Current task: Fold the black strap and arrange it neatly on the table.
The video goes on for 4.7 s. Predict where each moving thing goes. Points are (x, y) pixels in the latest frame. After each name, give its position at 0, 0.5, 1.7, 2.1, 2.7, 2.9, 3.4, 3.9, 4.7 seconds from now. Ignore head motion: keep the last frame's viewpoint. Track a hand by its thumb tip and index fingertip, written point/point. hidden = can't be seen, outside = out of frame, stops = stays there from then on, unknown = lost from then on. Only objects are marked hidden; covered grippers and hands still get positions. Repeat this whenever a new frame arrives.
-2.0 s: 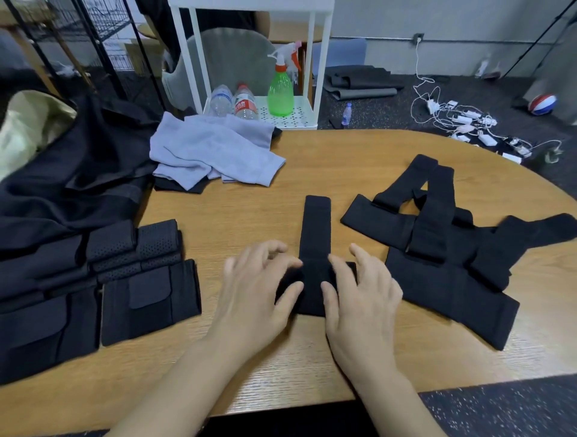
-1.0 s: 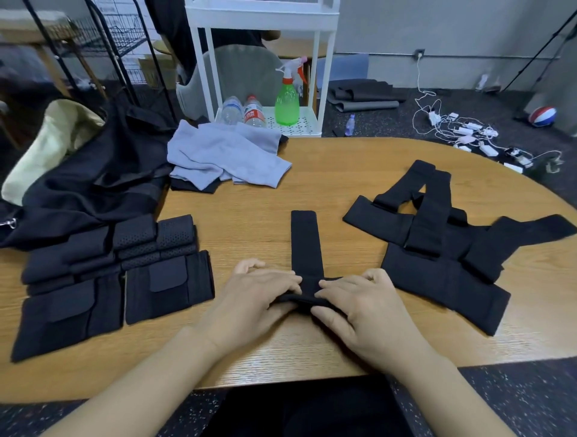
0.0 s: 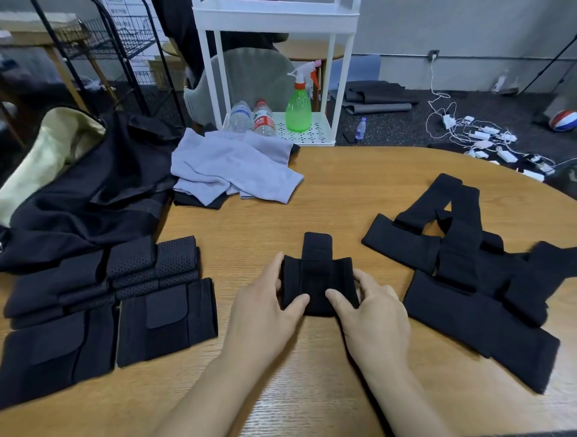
black wrap with fastening strap: (317, 285) (311, 287) (326, 309) (314, 306) (318, 305) (320, 302) (303, 309) (190, 324) (142, 313)
left hand: (308, 290)/(281, 242) (298, 300)/(309, 265) (295, 329)/(303, 302) (296, 333)/(303, 302) (300, 314)/(301, 279) (299, 305)/(287, 274) (272, 307)/(258, 291) (87, 352)/(59, 335) (12, 335)/outside
right hand: (328, 285)/(347, 263) (319, 304)/(314, 286) (310, 273)/(309, 248) (335, 330)/(325, 318) (329, 304)/(327, 299) (330, 302)/(355, 278) (306, 310)/(337, 290) (134, 340)/(167, 309) (76, 334)/(83, 320)

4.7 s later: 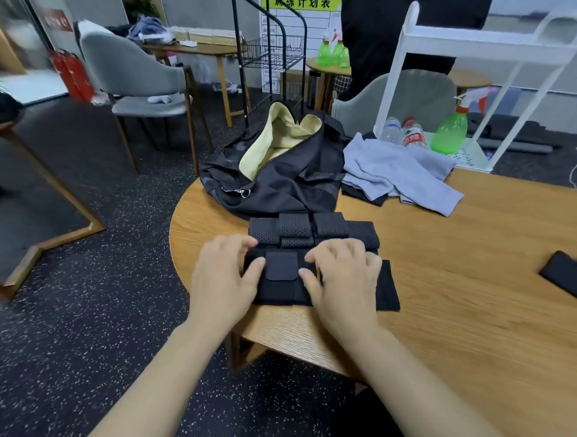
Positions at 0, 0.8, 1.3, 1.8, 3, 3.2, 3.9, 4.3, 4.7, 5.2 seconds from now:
black wrap with fastening strap: (281, 278) (255, 272) stops
black wrap with fastening strap: (561, 272) (561, 272) (561, 272) (532, 273) (509, 314) (510, 321) (498, 329) (494, 341) stops
left hand: (263, 255)/(254, 242) (344, 261)/(343, 246) (496, 284)/(499, 270) (498, 289)/(486, 272) outside/(553, 263) (575, 294)/(549, 264) (533, 321)/(515, 306) (539, 343)/(517, 327) (541, 344)/(521, 326) (535, 371)/(531, 323)
right hand: (300, 269)/(308, 260) (363, 276)/(355, 262) (563, 301)/(562, 288) (530, 280)/(533, 267) outside/(576, 257) outside (574, 301)/(547, 274) (519, 285)/(502, 263) (515, 263)/(503, 250) outside/(557, 314)

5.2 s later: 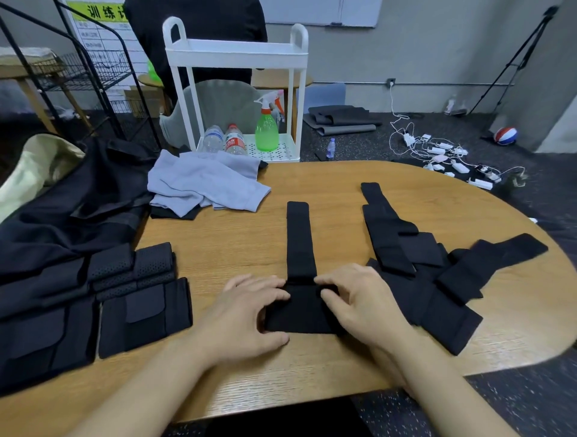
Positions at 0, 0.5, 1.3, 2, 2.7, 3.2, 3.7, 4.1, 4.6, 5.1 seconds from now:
black wrap with fastening strap: (302, 306) (305, 314) (301, 284) (291, 291) (287, 283) (281, 258) (280, 274) (277, 300) (273, 317) (284, 317)
left hand: (294, 334)/(297, 291) (276, 308)/(285, 304) (294, 283)/(271, 250) (292, 319)/(291, 279) (280, 285)/(272, 278) (274, 270)/(265, 254) (272, 276)/(262, 249) (275, 303)/(266, 284) (261, 321)/(265, 291) (254, 318)/(261, 295)
right hand: (323, 286)/(313, 276) (313, 336)/(307, 298) (312, 282)/(324, 272) (298, 305)/(294, 278) (293, 286)/(298, 287) (285, 263)/(298, 252) (286, 272)/(310, 242) (288, 297)/(303, 273) (290, 313)/(282, 300) (261, 281)/(275, 234)

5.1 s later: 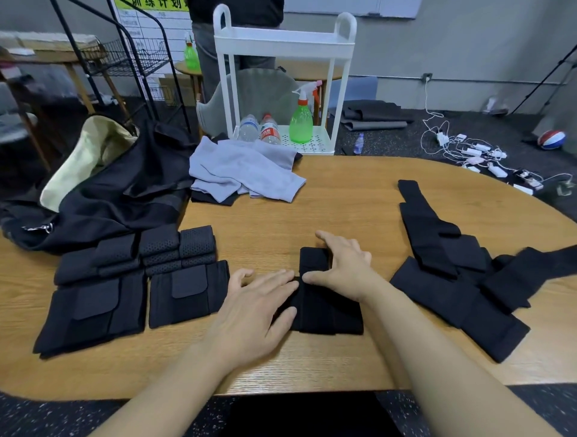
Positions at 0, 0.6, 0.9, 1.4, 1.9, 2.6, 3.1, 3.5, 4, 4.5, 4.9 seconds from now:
black wrap with fastening strap: (323, 306) (311, 304) (309, 302) (311, 301) (316, 299) (208, 295) (191, 288) (196, 286) (219, 286) (186, 287) (186, 287)
black wrap with fastening strap: (433, 288) (433, 288) (433, 288) (433, 288) (433, 288) (433, 288) (433, 288) (433, 288) (433, 288) (433, 288) (399, 286)
left hand: (295, 305)/(299, 283) (295, 307)/(299, 281) (296, 306)/(300, 281) (300, 306)/(302, 279) (302, 287)/(290, 270) (173, 283)/(160, 268) (158, 276)/(148, 268) (179, 298)/(185, 282) (212, 270)/(217, 259) (325, 263)/(330, 242) (337, 265)/(336, 250)
right hand: (299, 270)/(314, 225) (322, 291)/(317, 290) (331, 315)/(323, 295) (312, 297)/(310, 295) (323, 283)/(347, 273) (212, 278)/(235, 256) (194, 269)/(218, 251) (193, 293)/(199, 285) (233, 266)/(233, 253) (405, 273)/(404, 246) (422, 273)/(421, 255)

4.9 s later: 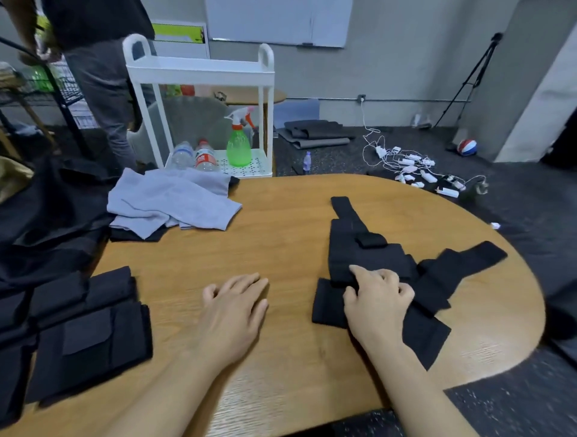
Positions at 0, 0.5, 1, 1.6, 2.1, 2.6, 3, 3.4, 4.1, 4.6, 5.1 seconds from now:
black wrap with fastening strap: (341, 302) (272, 323) (288, 333) (281, 338) (268, 342) (283, 338) (283, 333) (269, 331) (277, 324) (278, 297) (280, 303)
black wrap with fastening strap: (397, 259) (397, 259) (368, 254) (384, 267) (373, 269) stops
left hand: (267, 294)/(269, 276) (252, 297)/(262, 280) (296, 309)/(290, 272) (284, 315)/(268, 280) (254, 344)/(251, 320) (261, 342)/(263, 316) (263, 339)/(262, 313) (263, 380)/(263, 323) (249, 335)/(254, 333) (260, 304)/(252, 285) (266, 298)/(251, 264)
right hand: (354, 289)/(352, 271) (283, 310)/(283, 293) (310, 261)/(313, 241) (317, 254)/(331, 239) (254, 311)/(248, 285) (267, 266)/(261, 249) (271, 248)/(271, 235) (276, 335)/(267, 300) (291, 352)/(279, 325) (276, 301)/(285, 291) (282, 300)/(299, 264)

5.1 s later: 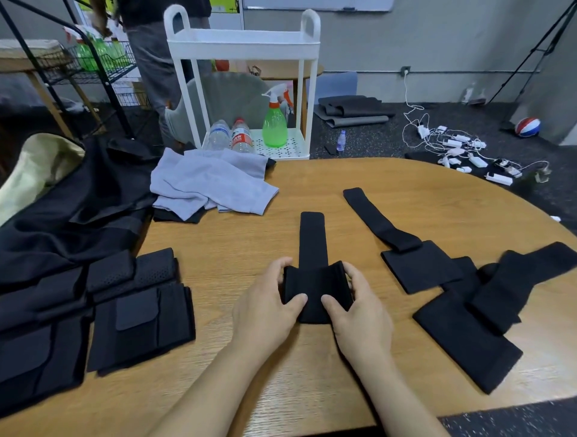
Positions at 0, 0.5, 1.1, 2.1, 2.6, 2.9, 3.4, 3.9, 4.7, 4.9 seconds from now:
black wrap with fastening strap: (315, 292) (311, 299) (301, 323) (295, 272) (293, 278) (287, 282) (283, 308) (292, 301) (282, 302) (280, 302)
left hand: (305, 290)/(291, 253) (316, 325)/(318, 284) (292, 320)/(283, 324) (291, 283)/(251, 234) (283, 276)/(284, 256) (280, 291)/(287, 265) (266, 315)/(275, 289) (264, 314)/(274, 292) stops
right hand: (322, 293)/(341, 257) (327, 309)/(321, 291) (316, 339)/(303, 314) (307, 275)/(315, 264) (308, 277)/(313, 258) (294, 304)/(291, 289) (288, 285)/(288, 260) (281, 256)/(275, 232) (292, 319)/(286, 308) (287, 314)/(286, 315)

